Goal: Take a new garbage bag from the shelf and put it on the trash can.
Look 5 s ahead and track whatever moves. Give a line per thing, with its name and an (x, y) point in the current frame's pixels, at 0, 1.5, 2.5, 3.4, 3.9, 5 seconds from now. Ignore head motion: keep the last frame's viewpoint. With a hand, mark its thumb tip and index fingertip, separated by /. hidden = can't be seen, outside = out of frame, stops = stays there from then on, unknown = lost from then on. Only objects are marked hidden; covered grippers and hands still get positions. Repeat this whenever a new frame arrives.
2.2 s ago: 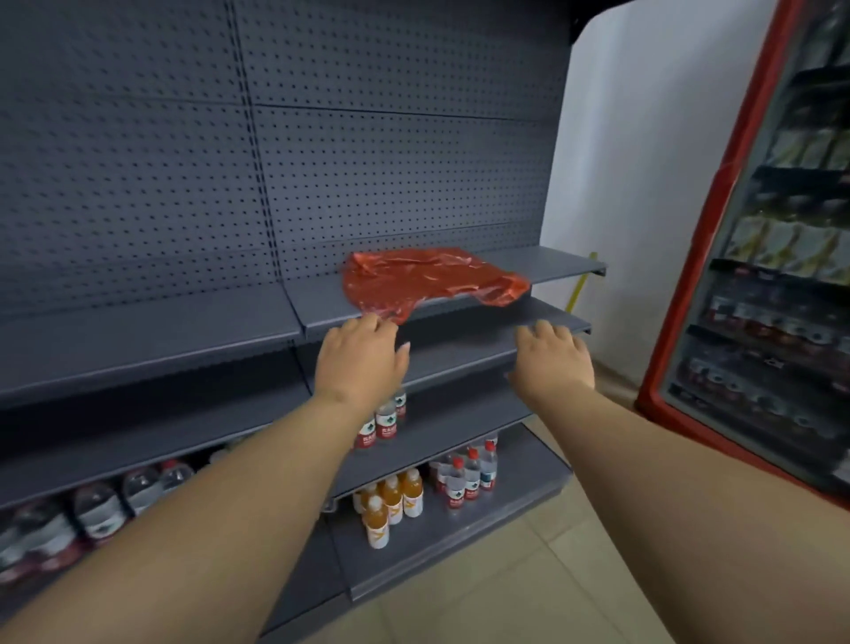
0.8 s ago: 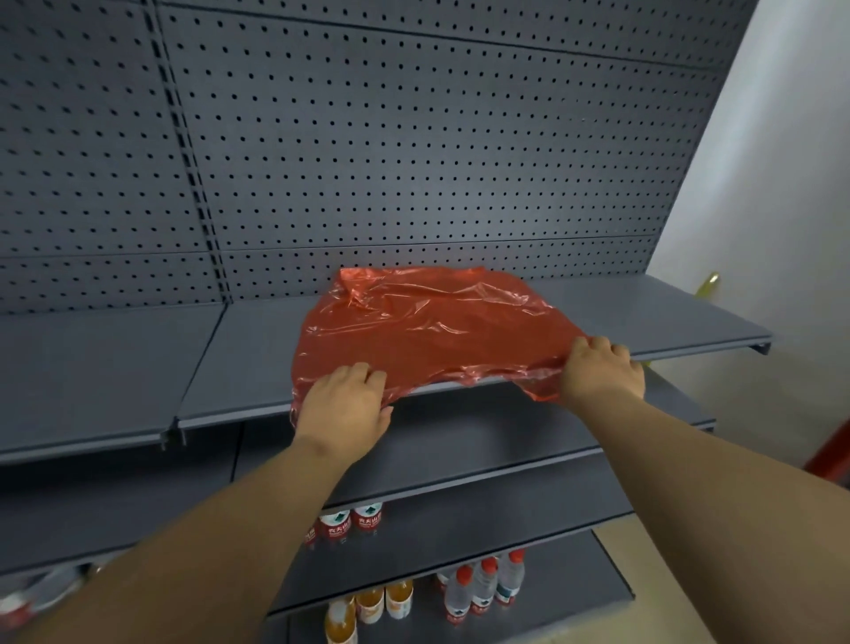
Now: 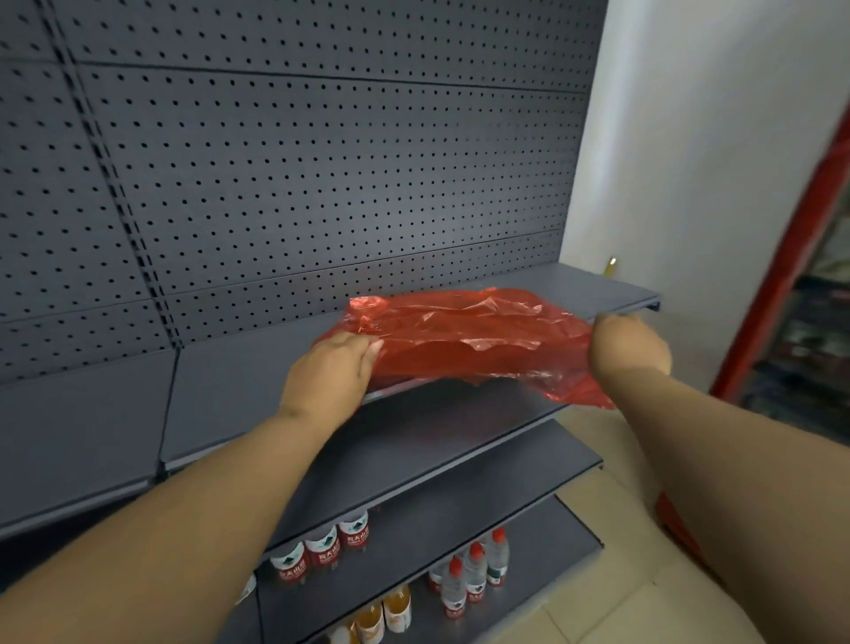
red plastic garbage bag: (471, 341) hidden outside outside outside outside
left hand: (377, 338)/(375, 337) outside outside outside outside outside

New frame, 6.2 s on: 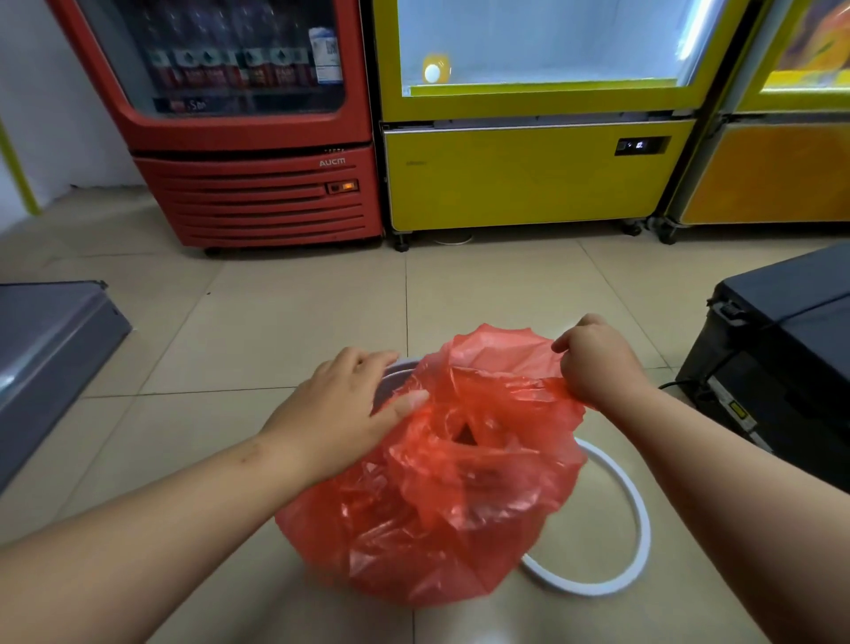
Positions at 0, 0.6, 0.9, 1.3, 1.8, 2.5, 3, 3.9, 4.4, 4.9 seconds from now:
red plastic garbage bag: (445, 471) (430, 471) (459, 429) (467, 440) (444, 451) (434, 460) (443, 453) (427, 485) (428, 475) (423, 462)
left hand: (431, 398)/(410, 347) (299, 545)/(326, 495) (342, 432)/(378, 423) (465, 368)/(375, 340) (417, 408)/(406, 381) (419, 460)/(411, 410) (377, 515)/(373, 433) (301, 534)/(302, 555) (334, 441)/(337, 458) (383, 418)/(377, 378)
right hand: (582, 349)/(558, 343) (570, 364)/(551, 362) (584, 364)/(563, 362) (574, 361)/(551, 349) (554, 374)/(531, 369) (512, 407)/(501, 406) (570, 437)/(542, 412) (583, 532)/(583, 550) (514, 424)/(525, 443) (462, 408)/(476, 372)

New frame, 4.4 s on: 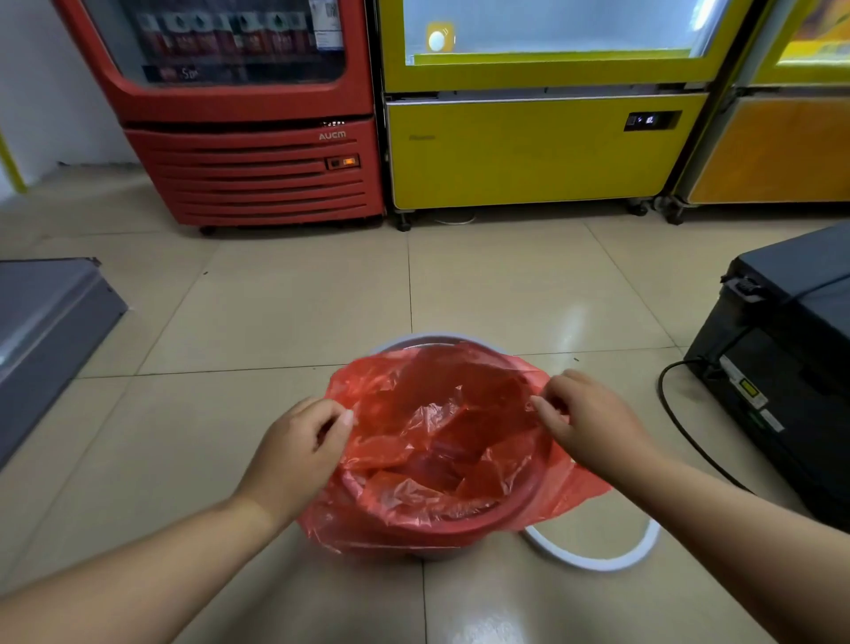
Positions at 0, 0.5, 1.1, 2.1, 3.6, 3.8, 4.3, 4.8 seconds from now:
red plastic garbage bag: (445, 449) (436, 437) (431, 406) (420, 431) (442, 447) (442, 445) (443, 446) (442, 455)
left hand: (349, 413)/(350, 432) (396, 393)/(387, 353) (384, 339)/(389, 334) (378, 481)/(404, 434) (342, 389)/(346, 379) (358, 366)/(349, 345) (382, 352)/(381, 338) (365, 346)/(385, 370)
right hand: (532, 397)/(544, 417) (477, 383)/(489, 347) (479, 330)/(471, 335) (490, 485)/(491, 465) (529, 384)/(535, 367) (498, 365)/(497, 339) (472, 339)/(469, 330) (481, 333)/(472, 343)

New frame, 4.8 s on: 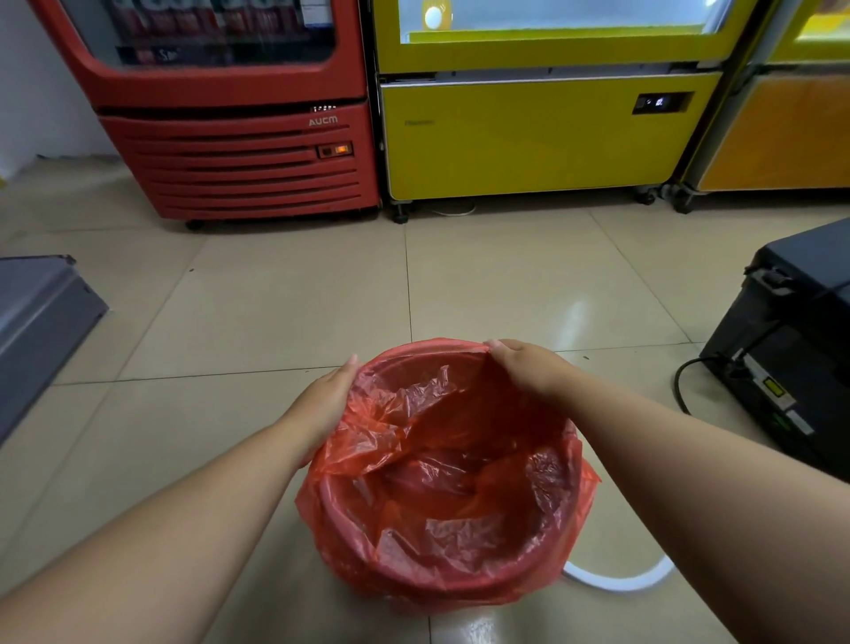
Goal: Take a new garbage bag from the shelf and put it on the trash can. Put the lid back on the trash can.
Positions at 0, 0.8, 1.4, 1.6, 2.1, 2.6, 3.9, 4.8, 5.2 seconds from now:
white ring-shaped trash can lid: (611, 518) (611, 518) (604, 501) (607, 497) (655, 320) (461, 348) (451, 466) (453, 465) (457, 462)
left hand: (359, 351)/(383, 377) (538, 320)/(517, 288) (550, 340)/(522, 309) (541, 336)/(518, 309) (483, 307)/(462, 281) (319, 298)/(334, 306) (332, 443)/(343, 440) (385, 357)/(376, 377) (388, 364)/(375, 371)
right hand: (489, 335)/(479, 346) (645, 441)/(646, 408) (672, 519)/(663, 510) (677, 506)/(675, 507) (723, 365)/(714, 340) (581, 355)/(559, 312) (561, 449)/(570, 440) (483, 349)/(508, 375) (489, 357)/(505, 373)

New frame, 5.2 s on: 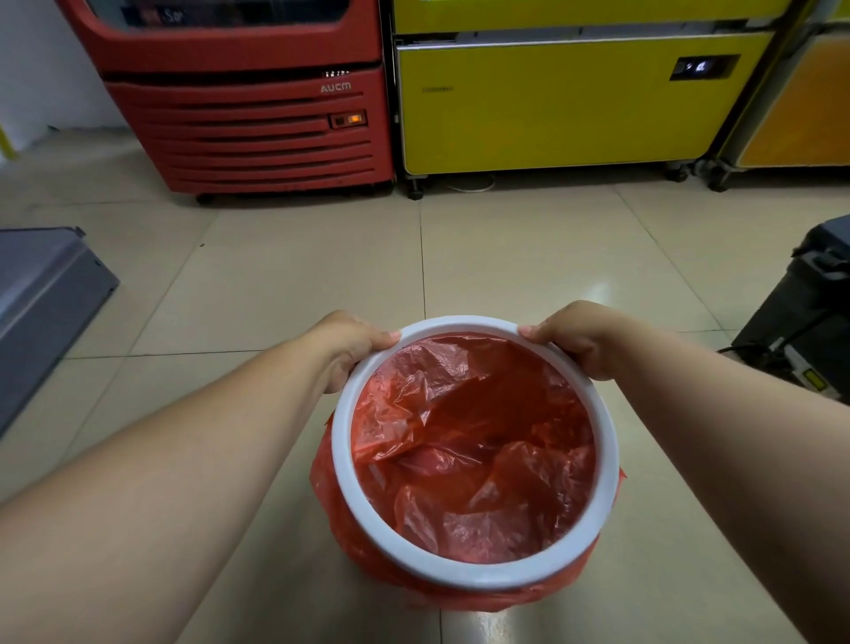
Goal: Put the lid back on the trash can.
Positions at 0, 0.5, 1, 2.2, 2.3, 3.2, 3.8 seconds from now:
left hand: (402, 345)/(389, 353) (379, 358)/(389, 368) (361, 445)/(360, 445) (463, 565)/(464, 543) (467, 553)/(466, 517) (415, 317)/(394, 342) (365, 409)/(366, 426)
right hand: (510, 340)/(527, 358) (547, 354)/(566, 383) (579, 424)/(589, 439) (525, 575)/(531, 546) (522, 560)/(514, 519) (488, 317)/(501, 332) (570, 399)/(585, 419)

